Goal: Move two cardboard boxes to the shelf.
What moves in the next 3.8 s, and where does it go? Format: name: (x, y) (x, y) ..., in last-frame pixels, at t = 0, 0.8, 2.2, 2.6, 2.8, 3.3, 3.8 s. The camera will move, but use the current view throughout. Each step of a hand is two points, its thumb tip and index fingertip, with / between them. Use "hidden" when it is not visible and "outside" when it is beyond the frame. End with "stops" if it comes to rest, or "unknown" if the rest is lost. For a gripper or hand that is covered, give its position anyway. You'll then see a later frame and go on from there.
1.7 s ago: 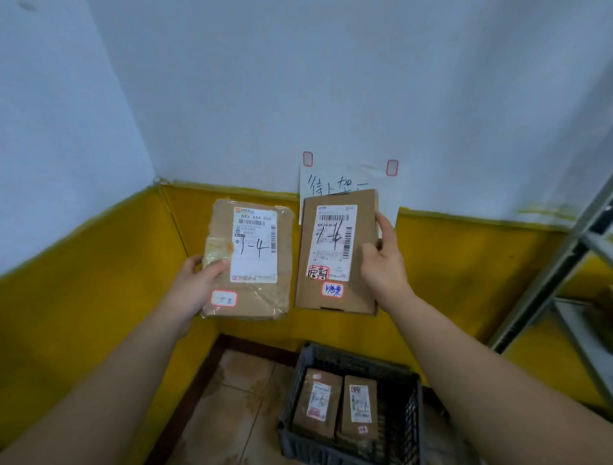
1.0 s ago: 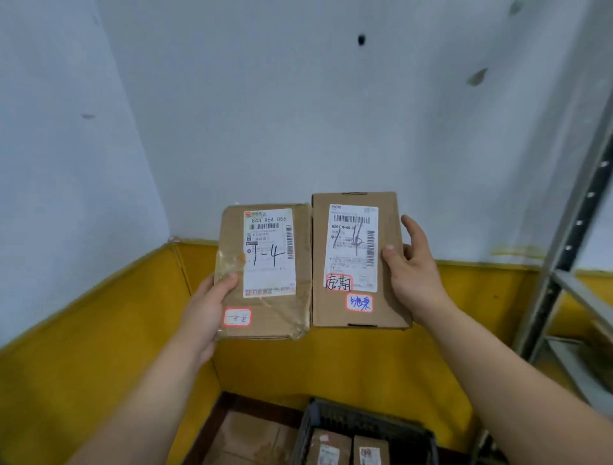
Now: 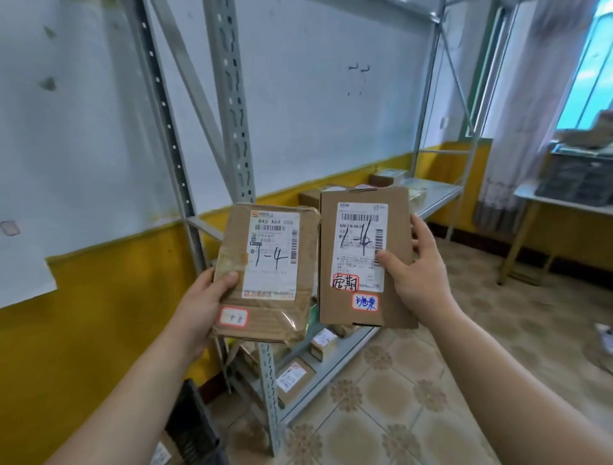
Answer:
taped cardboard box marked 1-4: (267, 273) (403, 237) (353, 232) (358, 226) (359, 226) (350, 228) (346, 226)
flat cardboard box marked 1-4: (367, 257) (465, 225) (379, 219) (375, 227) stops
left hand: (236, 273)/(240, 269) (378, 237)/(376, 239) (340, 234)/(340, 241) (359, 232)/(340, 229) (370, 233)/(340, 229) (350, 242)/(344, 230) (349, 242)/(345, 228)
right hand: (381, 251)/(411, 211) (479, 217)/(499, 193) (384, 214)/(385, 206) (378, 221)/(380, 214) (377, 226)/(378, 216) (373, 230)/(366, 224) (374, 228)/(370, 224)

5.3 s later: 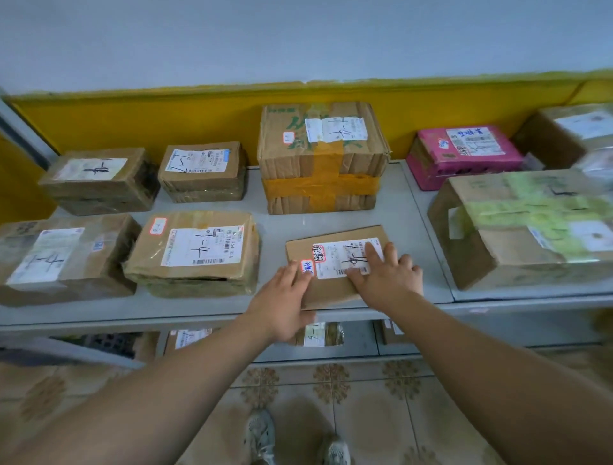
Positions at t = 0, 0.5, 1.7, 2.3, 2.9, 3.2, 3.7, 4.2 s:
flat cardboard box marked 1-4: (340, 267) (344, 254) (345, 274) hidden hidden hidden hidden hidden
left hand: (318, 310)/(310, 265) (314, 293)/(291, 244) (243, 301)/(229, 246) outside outside outside outside outside
right hand: (350, 266)/(369, 242) (342, 275)/(358, 242) (304, 245)/(324, 203) outside outside outside outside outside

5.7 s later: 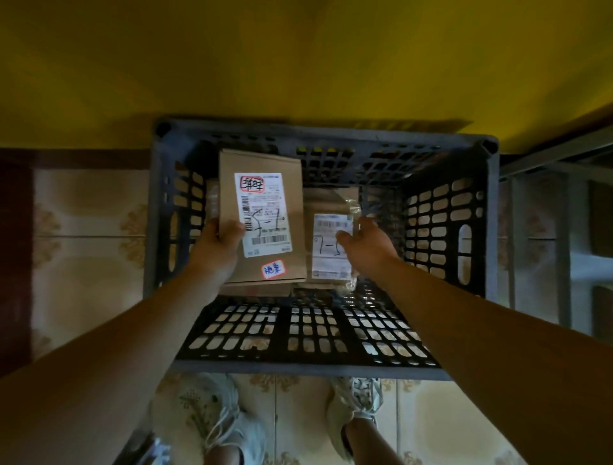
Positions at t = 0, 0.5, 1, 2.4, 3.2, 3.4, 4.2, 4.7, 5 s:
flat cardboard box marked 1-5: (262, 217) (242, 228) (266, 222) hidden hidden hidden hidden hidden hidden
left hand: (241, 218)/(235, 214) (228, 236)/(216, 228) (251, 258)/(230, 234) unknown
right hand: (339, 230)/(341, 225) (327, 249)/(343, 239) (324, 254)/(353, 233) unknown

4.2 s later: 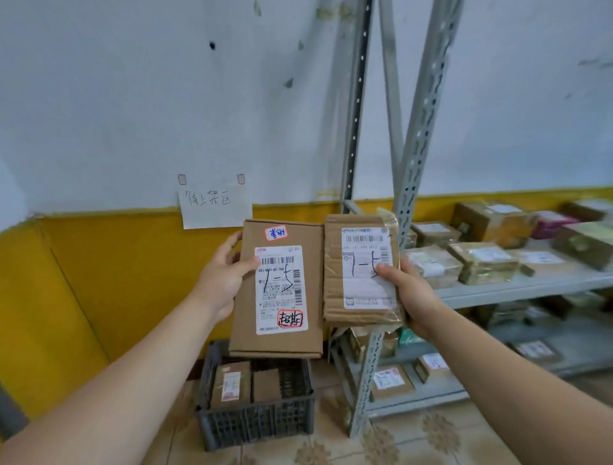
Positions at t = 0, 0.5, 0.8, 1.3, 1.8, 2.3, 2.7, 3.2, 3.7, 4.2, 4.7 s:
flat cardboard box marked 1-5: (279, 288) (580, 303) outside outside outside outside outside outside outside outside outside
small taped cardboard box marked 1-5: (362, 270) outside outside outside outside outside outside outside outside outside outside
left hand: (260, 259)/(251, 232) (525, 293)/(513, 245) outside outside outside outside outside outside outside outside outside
right hand: (373, 269)/(375, 255) outside outside outside outside outside outside outside outside outside outside

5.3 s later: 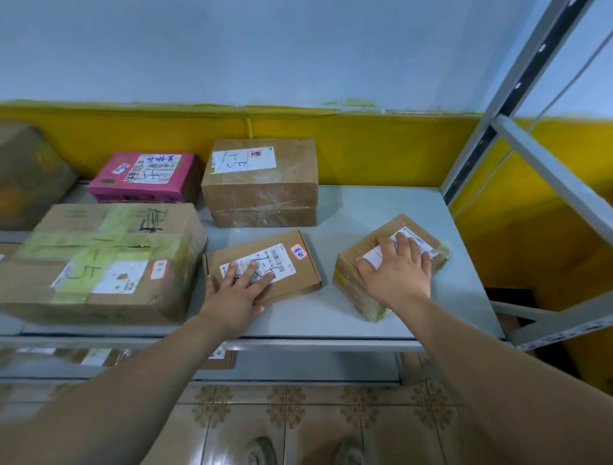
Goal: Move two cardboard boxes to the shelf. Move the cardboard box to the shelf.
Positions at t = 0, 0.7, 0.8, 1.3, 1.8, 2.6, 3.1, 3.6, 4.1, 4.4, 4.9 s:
flat cardboard box marked 1-5: (262, 269) (259, 283) (258, 290) (263, 288) (265, 286) (267, 286) (272, 291) (272, 291) hidden hidden hidden
small taped cardboard box marked 1-5: (390, 265) (387, 262) (387, 262) (389, 262) (390, 213) (384, 192) (385, 193) hidden hidden hidden hidden
left hand: (264, 300)/(271, 269) (271, 329)/(278, 269) (269, 332)/(280, 275) (292, 318)/(294, 271) (307, 290)/(294, 252) (308, 291)/(295, 253) (291, 256)/(281, 228) outside outside outside outside
right hand: (364, 256)/(382, 236) (360, 261)/(377, 235) (357, 256)/(376, 233) (364, 274)/(381, 244) (359, 214)/(381, 199) (348, 195)/(368, 179) (345, 177)/(367, 160) (62, 168)/(121, 131) outside outside outside

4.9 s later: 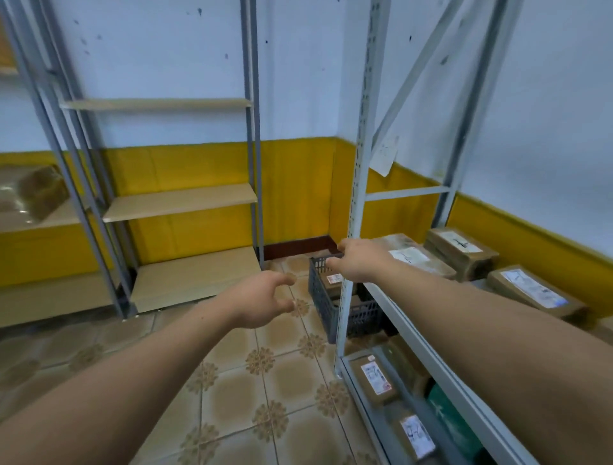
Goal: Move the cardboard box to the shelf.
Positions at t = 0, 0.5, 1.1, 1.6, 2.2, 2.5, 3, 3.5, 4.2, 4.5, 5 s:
large cardboard box with red stripe marked 1-5: (333, 280) (333, 280) (333, 280) (333, 280) (333, 280) (333, 280) (336, 281) (341, 279) (341, 193) (324, 166) (283, 143)
left hand: (298, 300)/(294, 277) (289, 230)/(291, 223) (286, 204)/(289, 202) (308, 210)/(311, 214) (326, 244)/(327, 247) (332, 268)/(334, 269) (337, 277)/(341, 273) (335, 275)/(339, 270) (331, 193)/(339, 187) (318, 169)/(327, 162) (283, 152)/(298, 138)
right hand: (324, 256)/(339, 245) (297, 212)/(310, 207) (311, 199)/(320, 204) (338, 211)/(346, 219) (351, 247)/(350, 247) (346, 273)/(349, 281) (345, 281)/(350, 287) (351, 275)/(356, 282) (348, 189)/(365, 193) (331, 165)/(347, 163) (292, 142)/(302, 138)

